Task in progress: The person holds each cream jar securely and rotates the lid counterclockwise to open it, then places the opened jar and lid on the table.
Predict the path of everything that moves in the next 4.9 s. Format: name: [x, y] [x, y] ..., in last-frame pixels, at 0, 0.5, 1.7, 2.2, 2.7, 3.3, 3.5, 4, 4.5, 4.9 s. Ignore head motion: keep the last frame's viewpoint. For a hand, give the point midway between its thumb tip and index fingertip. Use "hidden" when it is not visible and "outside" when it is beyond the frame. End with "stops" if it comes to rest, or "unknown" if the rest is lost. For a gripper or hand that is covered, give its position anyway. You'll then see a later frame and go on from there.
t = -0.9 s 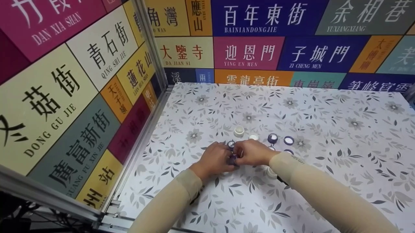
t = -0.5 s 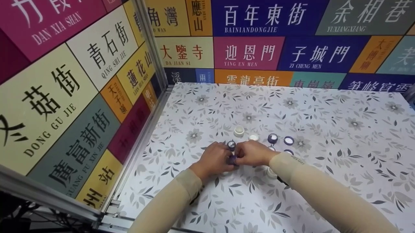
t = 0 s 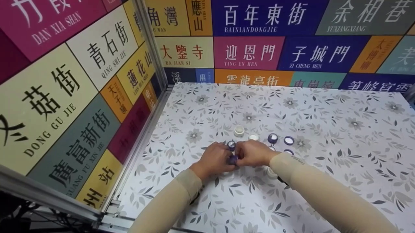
purple jar lid with white lining: [235, 157] [235, 157] [241, 158] [241, 158] [242, 159] [243, 161] [245, 161] stops
right hand: [241, 156] [240, 156] [246, 157] [246, 157] [246, 158] [248, 158] [249, 159] [252, 160] stops

